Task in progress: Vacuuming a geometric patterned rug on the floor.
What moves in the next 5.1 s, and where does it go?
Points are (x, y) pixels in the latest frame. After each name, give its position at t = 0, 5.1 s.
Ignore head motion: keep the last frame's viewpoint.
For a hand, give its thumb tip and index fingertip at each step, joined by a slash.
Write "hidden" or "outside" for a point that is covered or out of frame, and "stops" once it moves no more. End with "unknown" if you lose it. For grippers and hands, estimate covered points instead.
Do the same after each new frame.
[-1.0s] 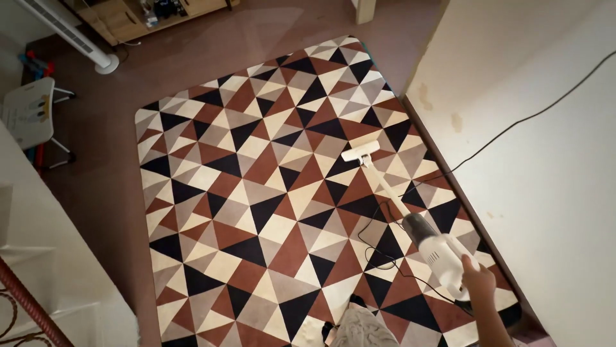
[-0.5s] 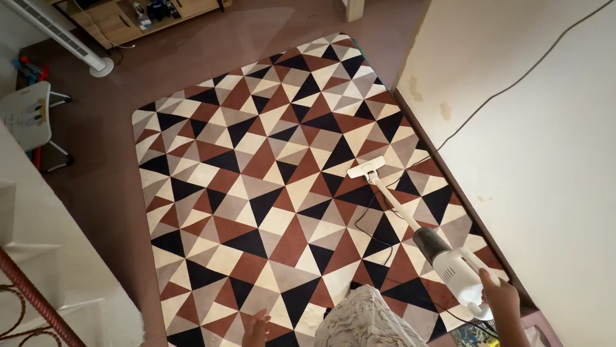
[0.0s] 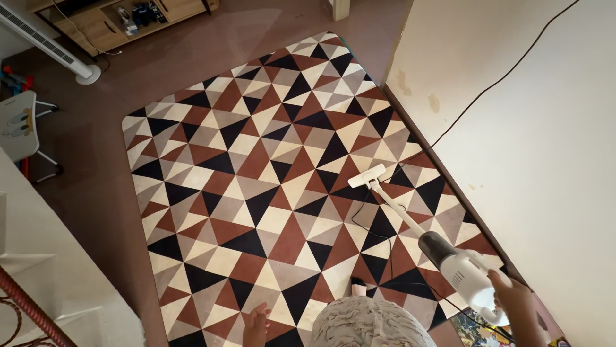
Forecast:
white corded stick vacuum cleaner: (441, 253) (392, 139)
right hand: (488, 275)/(492, 290) (417, 126)/(414, 137)

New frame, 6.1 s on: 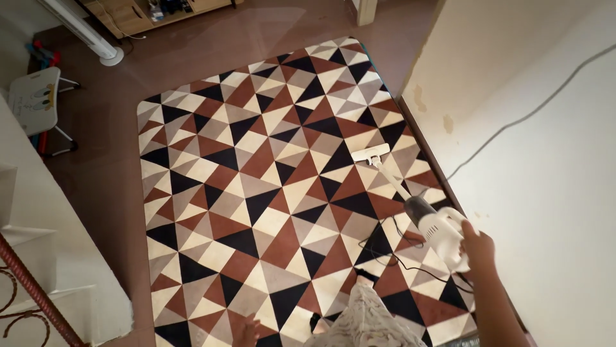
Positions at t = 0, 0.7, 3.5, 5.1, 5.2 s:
white corded stick vacuum cleaner: (423, 214) (448, 282) (451, 233) (502, 346) (508, 340)
left hand: (252, 313)/(254, 309) (253, 310)/(258, 303) (245, 343)/(249, 333) outside outside
right hand: (463, 223)/(462, 236) (512, 307)/(509, 330) (501, 251)/(499, 262) outside outside

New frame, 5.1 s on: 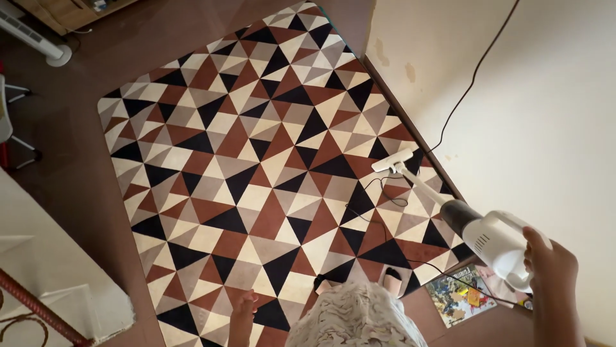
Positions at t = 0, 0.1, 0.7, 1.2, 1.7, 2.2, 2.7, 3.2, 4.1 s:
white corded stick vacuum cleaner: (465, 221) (469, 214) (427, 144) (444, 160) (477, 212) (500, 255) (513, 263) (471, 182) (404, 142)
left hand: (250, 295)/(254, 291) (253, 299)/(257, 295) (297, 346)/(297, 336) outside/(298, 342) (299, 322)/(300, 315) (298, 317)/(299, 308) (291, 327)/(293, 317) (294, 344)/(295, 336) outside
right hand: (527, 231)/(525, 247) (529, 224)/(527, 239) (461, 147)/(458, 158) (481, 164)/(490, 172) (534, 226)/(536, 238) (568, 279)/(569, 296) (590, 279)/(590, 302) (537, 187)/(538, 196) (437, 145)/(439, 156)

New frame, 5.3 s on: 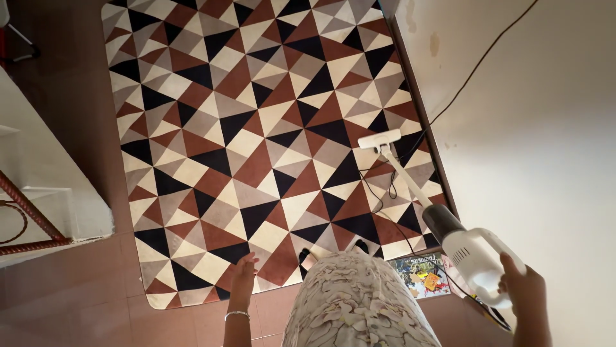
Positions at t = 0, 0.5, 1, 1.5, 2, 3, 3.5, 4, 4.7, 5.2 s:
white corded stick vacuum cleaner: (446, 227) (459, 252) (415, 175) (373, 103) (385, 125) (435, 228) (452, 258) (441, 209) (343, 114) (359, 142)
left hand: (251, 260)/(255, 254) (250, 265)/(254, 258) (245, 275)/(249, 268) (250, 302)/(251, 295) (251, 302)/(251, 296) (248, 254)/(252, 248) (249, 254)/(253, 248) (248, 265)/(252, 258) (236, 302)/(239, 295) (234, 284)/(241, 284)
right hand: (502, 256)/(504, 270) (528, 276)/(534, 298) unknown

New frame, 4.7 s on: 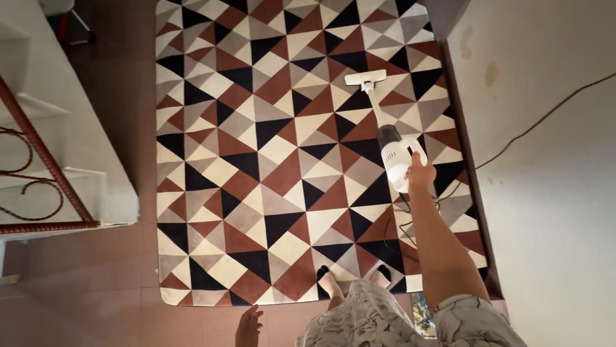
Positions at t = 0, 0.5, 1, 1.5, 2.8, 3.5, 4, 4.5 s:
white corded stick vacuum cleaner: (390, 140) (403, 171) (421, 229) (433, 263) (456, 279) (353, 123) (348, 141) (361, 172)
left hand: (255, 310)/(258, 302) (256, 292)/(261, 292) (266, 277)/(270, 270) (268, 274)/(271, 267) (265, 277)/(270, 270) (245, 294)/(251, 293) (242, 295)/(249, 293) (246, 282)/(251, 278)
right hand: (415, 151)/(411, 158) (432, 190)/(430, 204) (462, 258)/(460, 274) (481, 299)/(480, 317) (532, 305)/(542, 325) (376, 132)/(377, 141) (364, 154)/(364, 163) (381, 190)/(382, 201)

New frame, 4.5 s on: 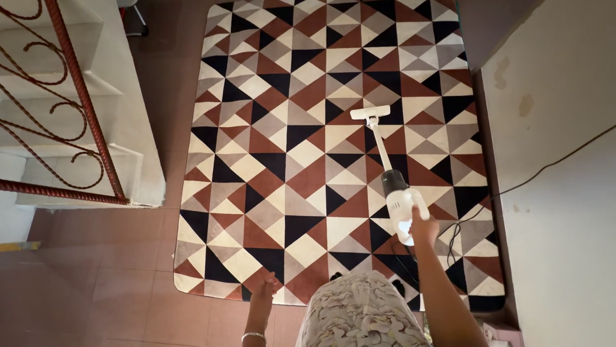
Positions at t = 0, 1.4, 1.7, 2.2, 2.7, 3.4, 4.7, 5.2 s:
white corded stick vacuum cleaner: (396, 186) (443, 322) (460, 326) (397, 214) (344, 149) (359, 208) (381, 320) hidden
left hand: (271, 279)/(275, 276) (288, 291)/(292, 282) (279, 295)/(283, 287) (240, 290)/(244, 286) (218, 290)/(222, 285) (226, 279)/(232, 275) (241, 285)/(247, 279) (243, 286)/(249, 281)
right hand: (415, 206)/(414, 218) outside outside (441, 246)/(447, 262) (359, 166)/(359, 173) (380, 239)/(380, 251) outside unknown

